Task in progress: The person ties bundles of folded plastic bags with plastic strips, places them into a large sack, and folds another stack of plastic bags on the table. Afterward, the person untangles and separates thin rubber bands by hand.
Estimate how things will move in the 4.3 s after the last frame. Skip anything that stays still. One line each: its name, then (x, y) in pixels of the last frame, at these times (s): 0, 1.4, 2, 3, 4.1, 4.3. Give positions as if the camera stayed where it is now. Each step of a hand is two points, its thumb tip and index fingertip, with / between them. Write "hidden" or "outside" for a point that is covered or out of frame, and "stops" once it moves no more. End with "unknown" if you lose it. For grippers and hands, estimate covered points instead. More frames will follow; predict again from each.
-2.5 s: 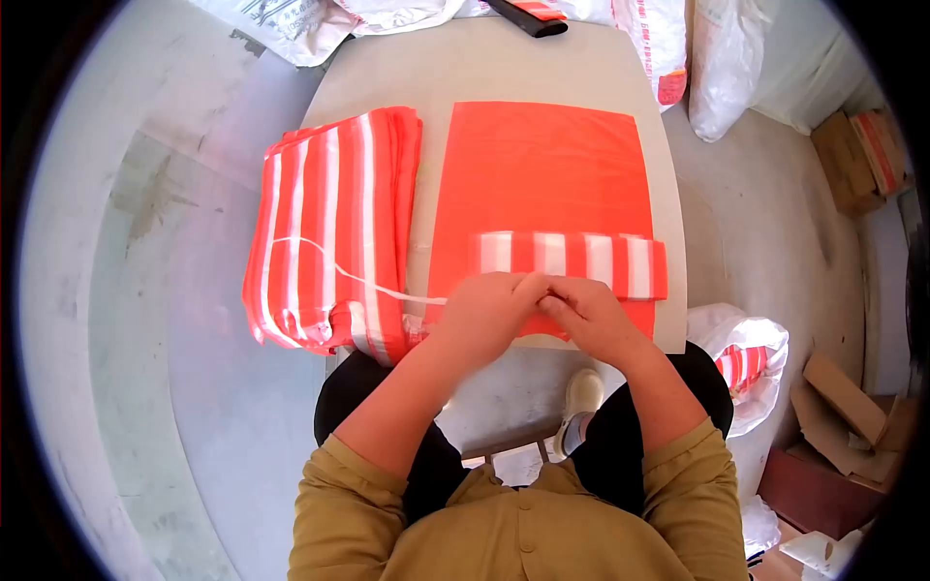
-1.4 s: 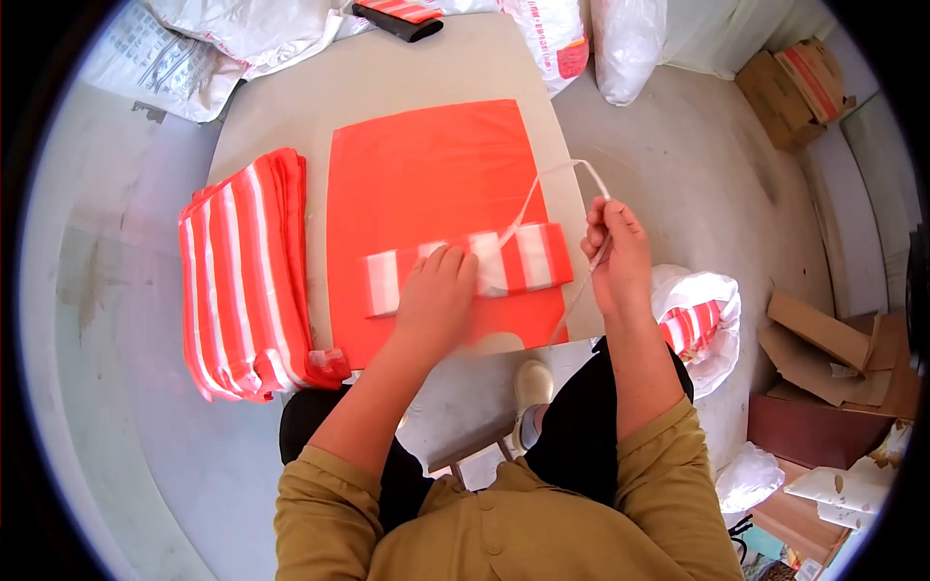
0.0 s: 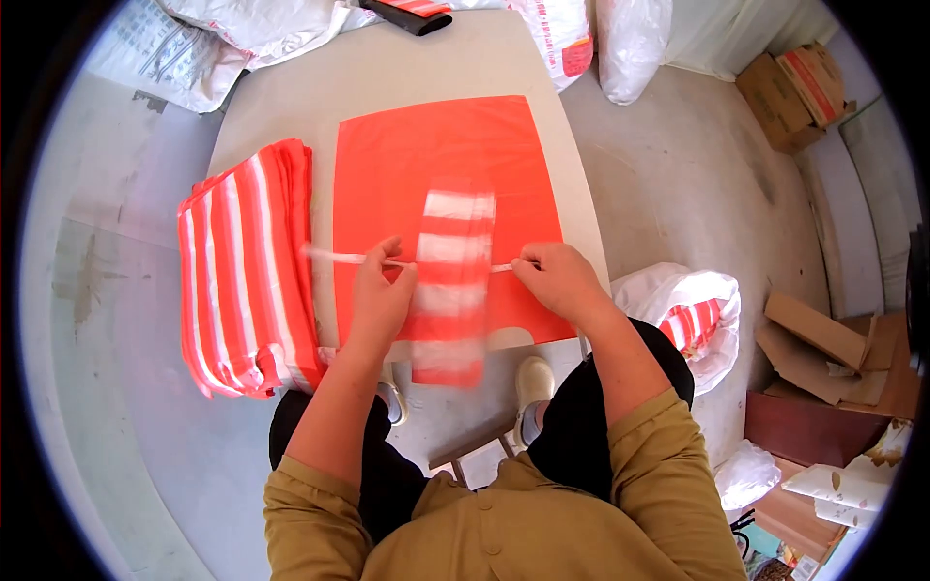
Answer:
thin white plastic strip: (407, 264) (450, 266) (456, 276) stops
left hand: (407, 262)/(398, 244) (444, 276)/(440, 270) (449, 279)/(449, 278) (440, 283)/(427, 277) (433, 279)/(414, 279) (442, 288)/(425, 284)
right hand: (521, 266)/(532, 272) (458, 278)/(452, 268) (470, 285)/(464, 282) (488, 289)/(492, 289) (505, 286)/(508, 288) (494, 280)/(495, 287)

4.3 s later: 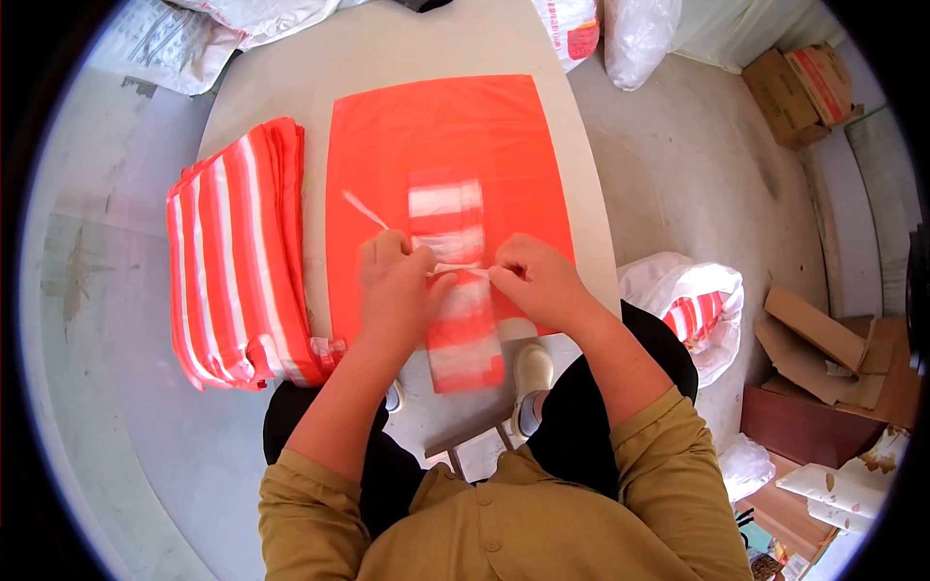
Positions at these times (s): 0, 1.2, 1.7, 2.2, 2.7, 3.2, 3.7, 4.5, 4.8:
folded bundle of red-and-white striped bags: (453, 282) (467, 291) (468, 285) (461, 287) (470, 284) (440, 307) (423, 312) (810, 324) (687, 321)
thin white plastic strip: (455, 267) (466, 252) (462, 254) (464, 264) (468, 267) (455, 277) (438, 291) hidden hidden
left hand: (442, 275)/(425, 272) (455, 271)/(456, 273) (459, 277)/(457, 271) (452, 272)/(453, 276) (435, 265)/(427, 269) (432, 280)/(437, 267) (404, 263)/(412, 236) (450, 312)/(454, 263) (457, 311)/(455, 263)
right hand: (498, 268)/(499, 275) (469, 278)/(470, 273) (476, 264)/(463, 251) (467, 276)/(465, 258) (510, 270)/(499, 248) (494, 258)/(465, 239) (445, 300)/(435, 253) (804, 327)/(816, 306) (678, 328)/(695, 326)

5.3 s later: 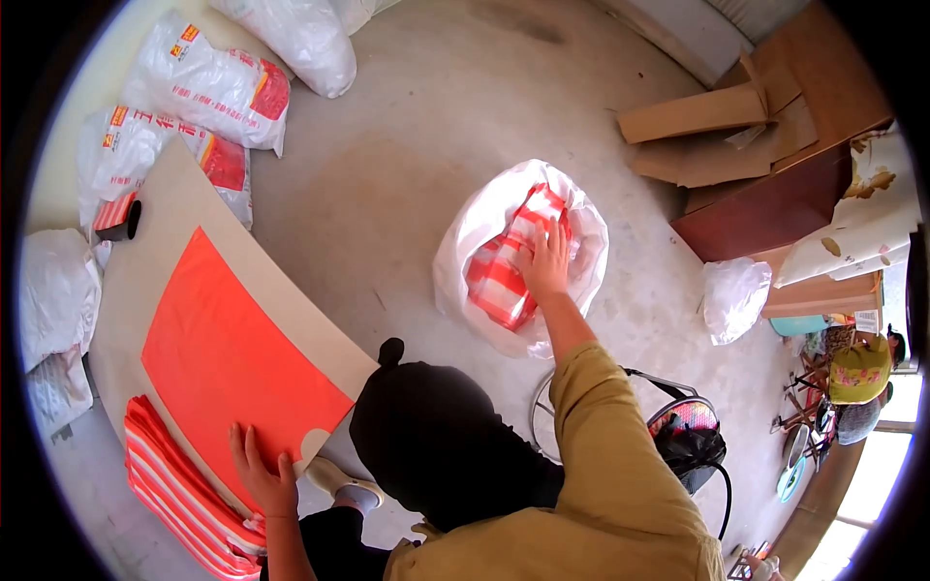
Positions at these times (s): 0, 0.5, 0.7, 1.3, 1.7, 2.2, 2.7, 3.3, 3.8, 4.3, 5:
left hand: (280, 454)/(249, 429) (280, 449)/(248, 429) (280, 450)/(247, 430) (281, 452)/(249, 430) (284, 457)/(249, 438) (275, 466)/(242, 446) (223, 577)/(218, 572) outside/(223, 570) (230, 564)/(232, 560) (217, 575)/(220, 574) (214, 577)/(215, 563)
right hand: (525, 250)/(541, 223) (511, 218)/(520, 200) (513, 227)/(521, 209) (473, 288)/(481, 255) (491, 278)/(490, 259) (423, 234)/(413, 210) (298, 488)/(264, 479) (298, 489)/(259, 479) stops

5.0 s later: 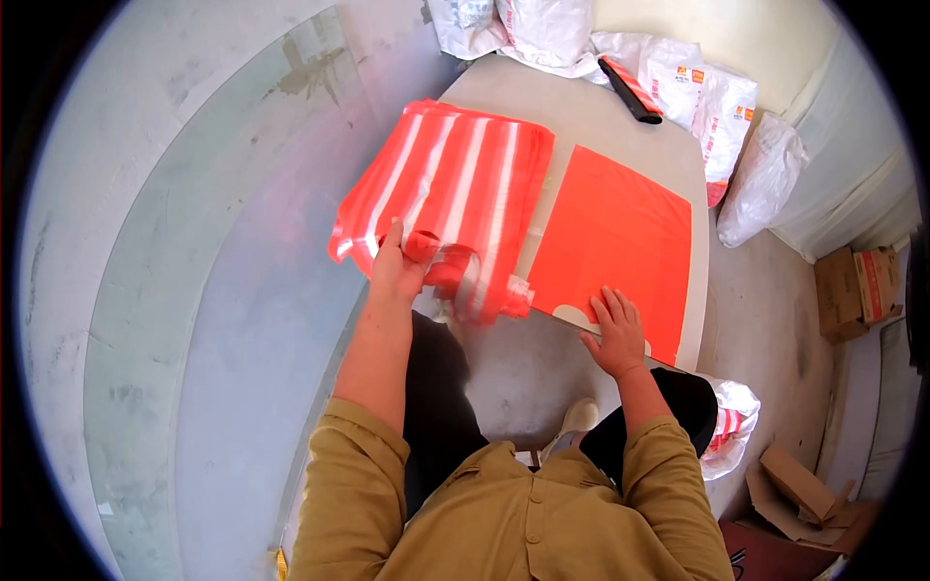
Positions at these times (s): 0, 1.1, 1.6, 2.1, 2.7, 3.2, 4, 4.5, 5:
thin stack of red-and-white striped bags: (448, 192) (455, 192) (456, 190) (450, 198) (451, 206) (501, 221) (683, 336) (688, 239) (618, 239)
left hand: (393, 219)/(406, 222) (413, 219)/(423, 217) (409, 221)/(422, 218) (392, 236)/(398, 235) (368, 239)/(317, 243) (492, 269)/(500, 248) (629, 367)/(674, 353) (612, 265)/(613, 258) (574, 258)/(573, 246)
right hand: (587, 335)/(597, 298) (537, 261)/(539, 245) (520, 234)/(528, 223) (508, 253)/(510, 232) (515, 249)/(513, 235) (513, 269)/(507, 248) (719, 322)/(722, 316) (700, 184)/(701, 154) (670, 325)/(674, 309)

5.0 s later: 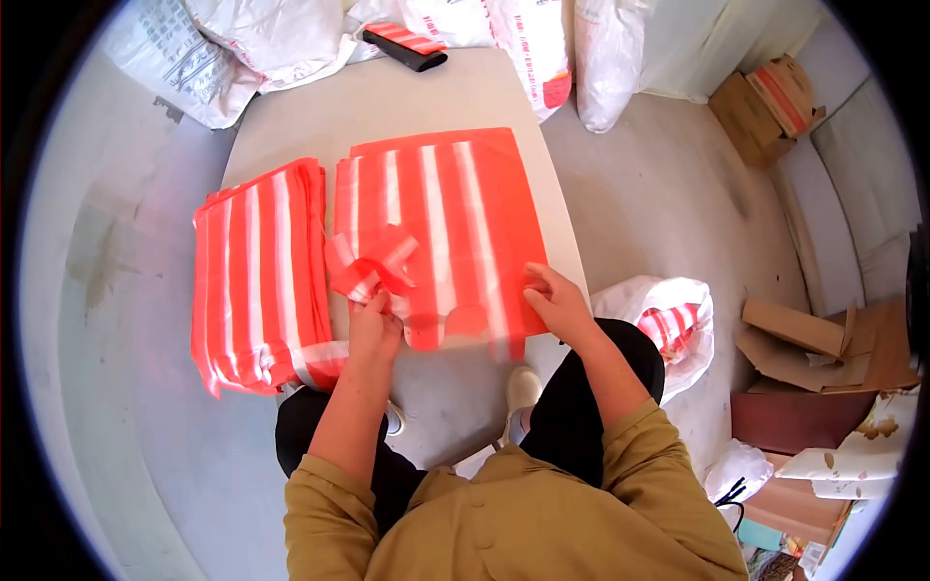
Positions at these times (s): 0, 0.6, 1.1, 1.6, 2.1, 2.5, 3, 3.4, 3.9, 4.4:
thin stack of red-and-white striped bags: (418, 235) (427, 235) (425, 232) (423, 223) (422, 229) (435, 243) (580, 245) (459, 202) (416, 239) (434, 254)
left hand: (382, 286)/(379, 270) (425, 307)/(429, 296) (420, 302)/(428, 292) (417, 291)/(427, 280) (421, 303)/(431, 294) (420, 332)/(414, 301) (571, 327)/(567, 319) (506, 294)/(514, 287) (495, 320)/(514, 322) (504, 342)/(512, 341)
right hand: (529, 292)/(529, 268) (530, 294)/(527, 273) (517, 296)/(515, 269) (485, 294)/(475, 261) (493, 276)/(482, 263) (509, 284)/(498, 273) (658, 222)/(649, 213) (366, 248)/(368, 251) (409, 303)/(376, 282) (533, 288)/(530, 272)

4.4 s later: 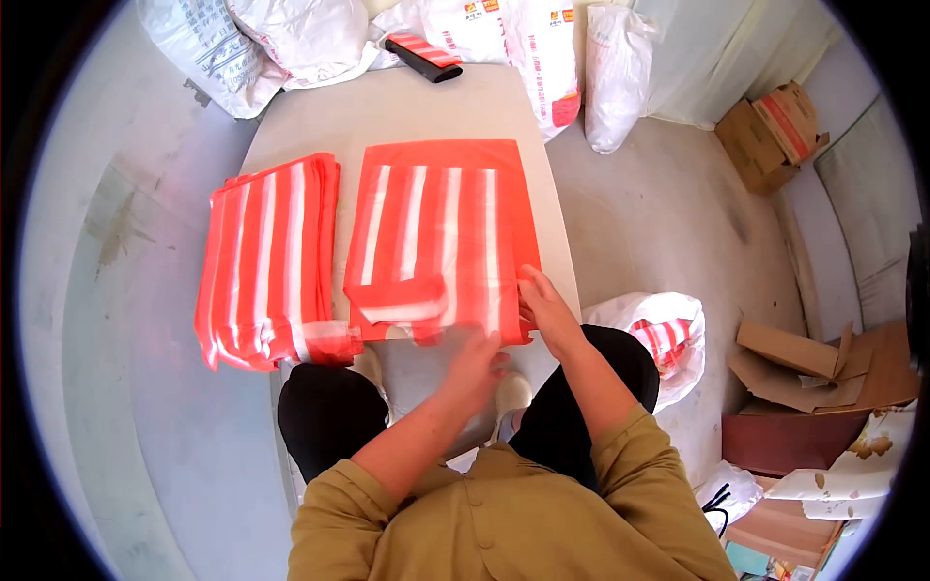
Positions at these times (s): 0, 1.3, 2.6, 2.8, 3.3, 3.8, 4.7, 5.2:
thin stack of red-and-white striped bags: (436, 247) (432, 265) (424, 258) (424, 255) (428, 255) (427, 255) (429, 253) (435, 253)
left hand: (494, 333)/(502, 333) (489, 368)/(488, 358) (423, 346)/(421, 357) (425, 346)/(422, 356) (424, 349)/(428, 349) (421, 348)/(431, 350) (436, 357)/(431, 326) (418, 339)/(430, 313)
right hand: (525, 284)/(524, 272) (511, 358)/(501, 342) (485, 303)/(476, 300) (458, 307)/(453, 305) (431, 312)/(421, 301) (428, 321)/(419, 295) (452, 308)/(442, 300) (464, 335)/(448, 321)

